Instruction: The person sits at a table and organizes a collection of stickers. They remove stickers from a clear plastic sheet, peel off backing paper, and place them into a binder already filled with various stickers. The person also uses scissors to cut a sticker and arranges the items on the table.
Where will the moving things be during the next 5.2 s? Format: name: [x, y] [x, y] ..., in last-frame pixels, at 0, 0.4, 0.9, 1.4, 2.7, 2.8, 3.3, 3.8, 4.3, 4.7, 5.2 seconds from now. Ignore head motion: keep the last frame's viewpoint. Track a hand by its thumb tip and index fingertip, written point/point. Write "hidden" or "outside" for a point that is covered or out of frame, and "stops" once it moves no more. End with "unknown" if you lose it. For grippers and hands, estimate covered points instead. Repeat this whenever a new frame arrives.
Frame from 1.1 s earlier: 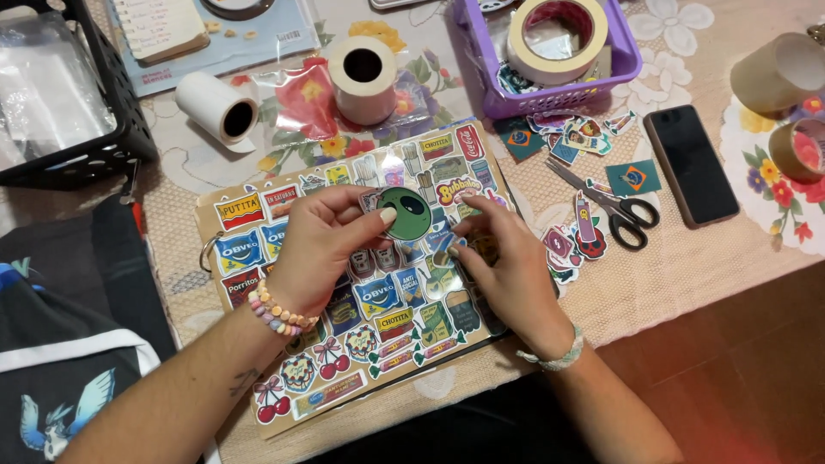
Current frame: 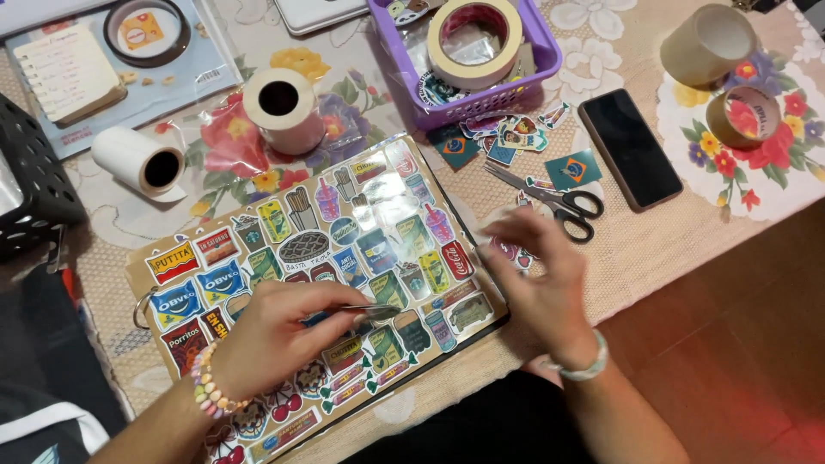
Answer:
round green alien sticker bunch: [374, 311] [318, 277] [462, 198] [503, 193] [503, 186] stops
long candy-shaped sticker: hidden hidden hidden [680, 175] [598, 350] [601, 350] [610, 359] [614, 373] [575, 309] [520, 284] [529, 292]
black-handled scissors: [550, 201] [557, 205] [571, 217] stops
left hand: [359, 315]/[368, 307] [290, 286]/[300, 272] [445, 199]/[452, 185] [497, 187]/[501, 171] [528, 372]/[536, 355] [529, 372]/[537, 355] [529, 373]/[539, 358] [535, 374]/[538, 359] [521, 306]/[522, 309] [498, 287]/[487, 286] [478, 288]/[476, 288]
right hand: [480, 257]/[506, 211] [575, 247]/[596, 193] [554, 186]/[523, 139] [630, 189]/[669, 160] [549, 356]/[549, 347] [551, 354]/[551, 347] [561, 355]/[552, 354] [557, 359]/[547, 347] [520, 317]/[553, 276] [524, 320]/[519, 311] [535, 323]/[534, 319]

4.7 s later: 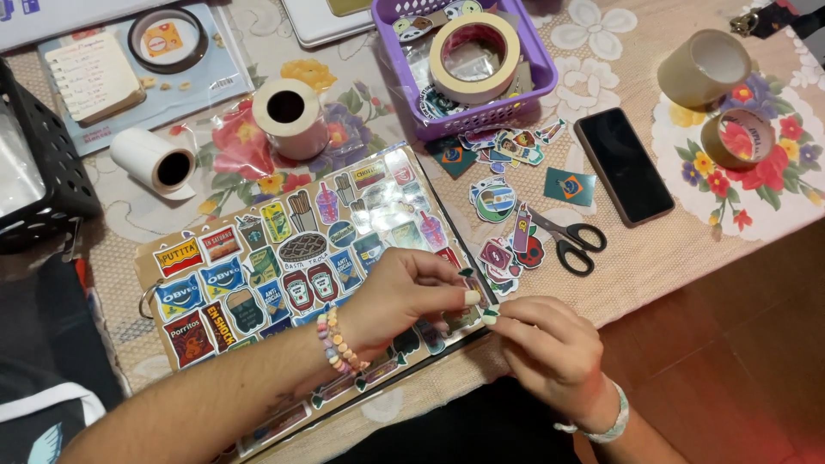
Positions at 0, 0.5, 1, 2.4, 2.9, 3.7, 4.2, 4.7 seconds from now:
long candy-shaped sticker: [480, 296] [496, 304] [483, 290] [479, 284] [480, 301] [390, 338] [390, 338] hidden
brown sticker-covered binder page: [316, 294] [316, 294] [316, 294] [316, 294] [316, 294] [316, 294] [307, 309] [47, 312]
left hand: [478, 299]/[468, 297] [461, 298]/[459, 299] [451, 297]/[462, 281] [451, 293]/[468, 269] [441, 286]/[461, 248] [390, 385]/[394, 372] [379, 372]/[373, 361] outside
right hand: [500, 331]/[496, 322] [514, 335]/[513, 331] [491, 324]/[493, 316] [474, 314]/[469, 288] [484, 316]/[481, 295] [495, 328]/[469, 318] [460, 337]/[445, 322] [451, 250]/[460, 237]

